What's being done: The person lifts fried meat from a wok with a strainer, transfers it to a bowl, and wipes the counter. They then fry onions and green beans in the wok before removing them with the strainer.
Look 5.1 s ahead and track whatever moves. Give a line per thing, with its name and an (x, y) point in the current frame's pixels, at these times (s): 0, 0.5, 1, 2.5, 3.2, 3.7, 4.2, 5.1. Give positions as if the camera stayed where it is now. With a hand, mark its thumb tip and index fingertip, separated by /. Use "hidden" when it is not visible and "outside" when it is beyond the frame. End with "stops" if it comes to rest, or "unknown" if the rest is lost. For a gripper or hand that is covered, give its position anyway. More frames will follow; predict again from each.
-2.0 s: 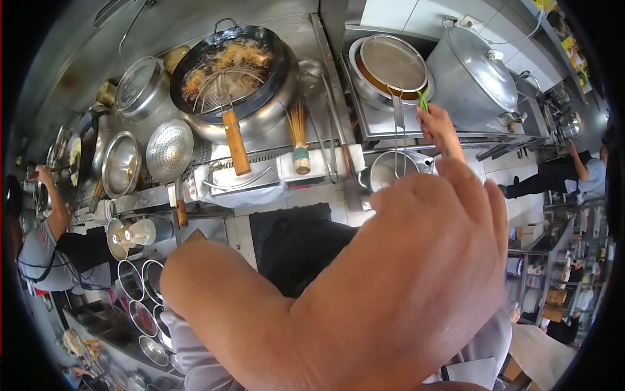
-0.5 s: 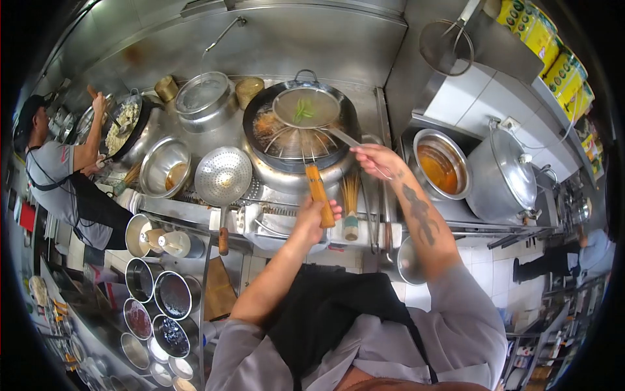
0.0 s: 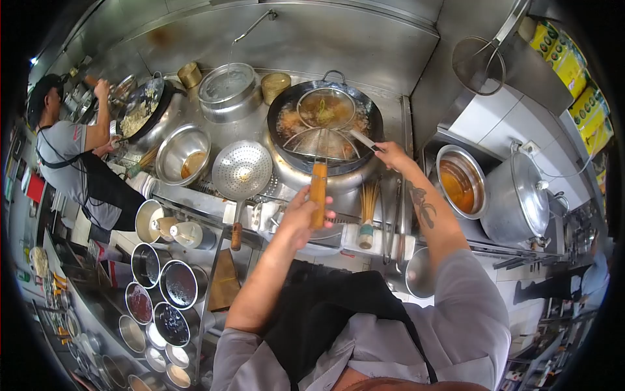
left hand: (316, 205)/(315, 187) (300, 212)/(301, 192) (318, 223)/(320, 209) (293, 208)/(294, 190) (302, 214)/(305, 199) (305, 222)/(310, 215) (297, 216)/(296, 198) (312, 216)/(308, 198)
right hand: (376, 154)/(376, 145) (375, 168)/(374, 152) (382, 177)/(381, 158) (377, 183)/(380, 169) (320, 252)/(321, 253) (318, 250)/(320, 254) (333, 263)/(332, 264) (325, 260)/(326, 258)

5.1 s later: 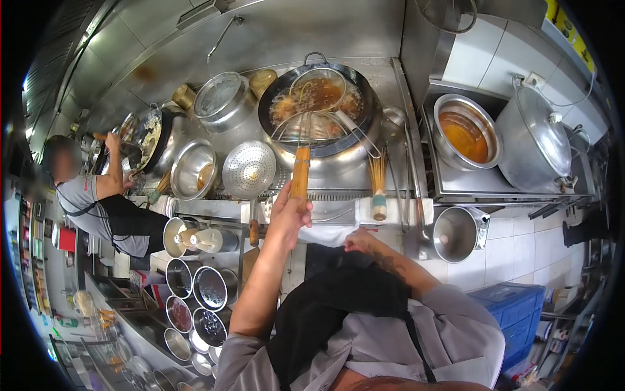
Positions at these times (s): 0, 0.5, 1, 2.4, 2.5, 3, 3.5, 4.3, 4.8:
wire spider strainer with wooden handle: (305, 141) (309, 142) (315, 142) (294, 137) (298, 137) (316, 135) (315, 135) (306, 144) (322, 152)
left hand: (300, 197)/(297, 181) (303, 198)/(293, 181) (304, 198)/(299, 180) (295, 193)/(301, 186) (298, 193)/(302, 185) (313, 189)/(317, 183) (314, 193)/(319, 184) (308, 210)/(314, 197) (312, 212)/(315, 204)
right hand: (343, 239)/(345, 237) (387, 259)/(383, 256) (378, 288)/(361, 264) (413, 298)/(413, 297) (420, 287)/(420, 284) (429, 287)/(429, 286) (434, 277)/(433, 277) (408, 298)/(409, 298) (437, 314)/(437, 316)

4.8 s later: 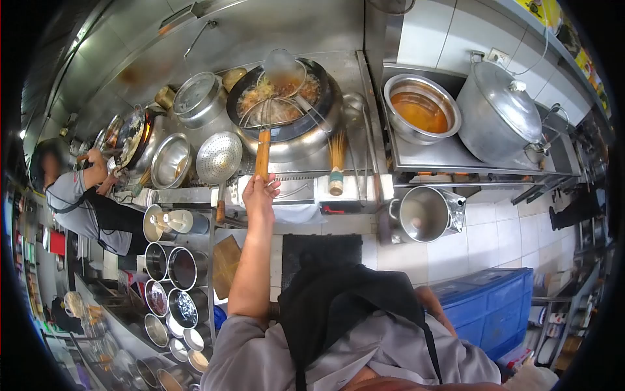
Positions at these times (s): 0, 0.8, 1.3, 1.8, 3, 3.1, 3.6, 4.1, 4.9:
wire spider strainer with wooden handle: (267, 124) (262, 128) (249, 132) (261, 130) (257, 128) (256, 128) (246, 132) (248, 127) (263, 119)
left hand: (259, 177)/(263, 172) (256, 179)/(262, 177) (250, 185)/(254, 180) (261, 189)/(259, 185) (252, 181)/(243, 176) (250, 182)/(241, 176) (245, 186)/(243, 178) (243, 182)/(244, 175) (254, 182)/(247, 179)
right hand: (411, 295)/(411, 298) (406, 298)/(406, 298) (388, 271)/(389, 268) (392, 263)/(393, 258) (407, 290)/(407, 291) (402, 290)/(402, 289) (387, 290)/(387, 284) (398, 249)/(399, 239) (336, 120)/(335, 125)

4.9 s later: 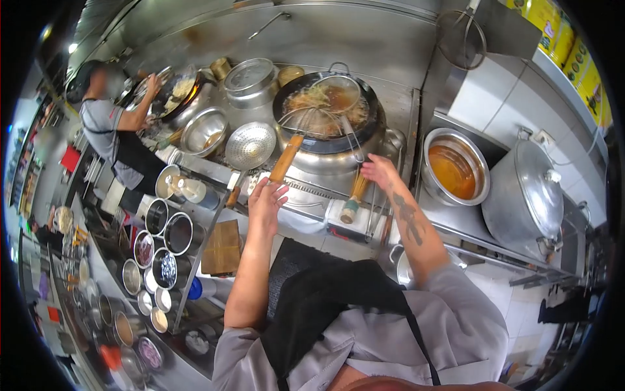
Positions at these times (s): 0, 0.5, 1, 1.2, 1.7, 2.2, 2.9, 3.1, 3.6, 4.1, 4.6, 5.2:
wire spider strainer with wooden handle: (302, 131) (295, 134) (277, 141) (278, 138) (274, 131) (267, 129) (267, 129) (270, 130) (294, 127) (294, 127) (289, 128) (289, 123)
bunch of green beans: (315, 96) (315, 96) (315, 96) (315, 96) (315, 96) (315, 96) (315, 96) (315, 96) (315, 96) (315, 96) (330, 97) (326, 99)
left hand: (273, 187)/(268, 180) (260, 185)/(266, 180) (246, 182)/(258, 181) (246, 177)/(258, 177) (245, 172)/(256, 171) (245, 170)/(256, 169) (251, 166)/(258, 169) (249, 170)/(255, 169) (270, 166)/(273, 168) (266, 164)/(269, 166) (265, 165)/(268, 169) (262, 159)/(265, 163)
right hand: (370, 154)/(369, 158) (392, 289)/(390, 283) (361, 287)/(368, 276) (333, 254)/(343, 245) (318, 225)/(322, 225) (303, 236)/(307, 236) (309, 235)/(312, 234) (305, 246)/(310, 240) (367, 156)/(367, 157) (360, 138)/(358, 136) (360, 139)/(359, 138) (367, 136)/(366, 133)

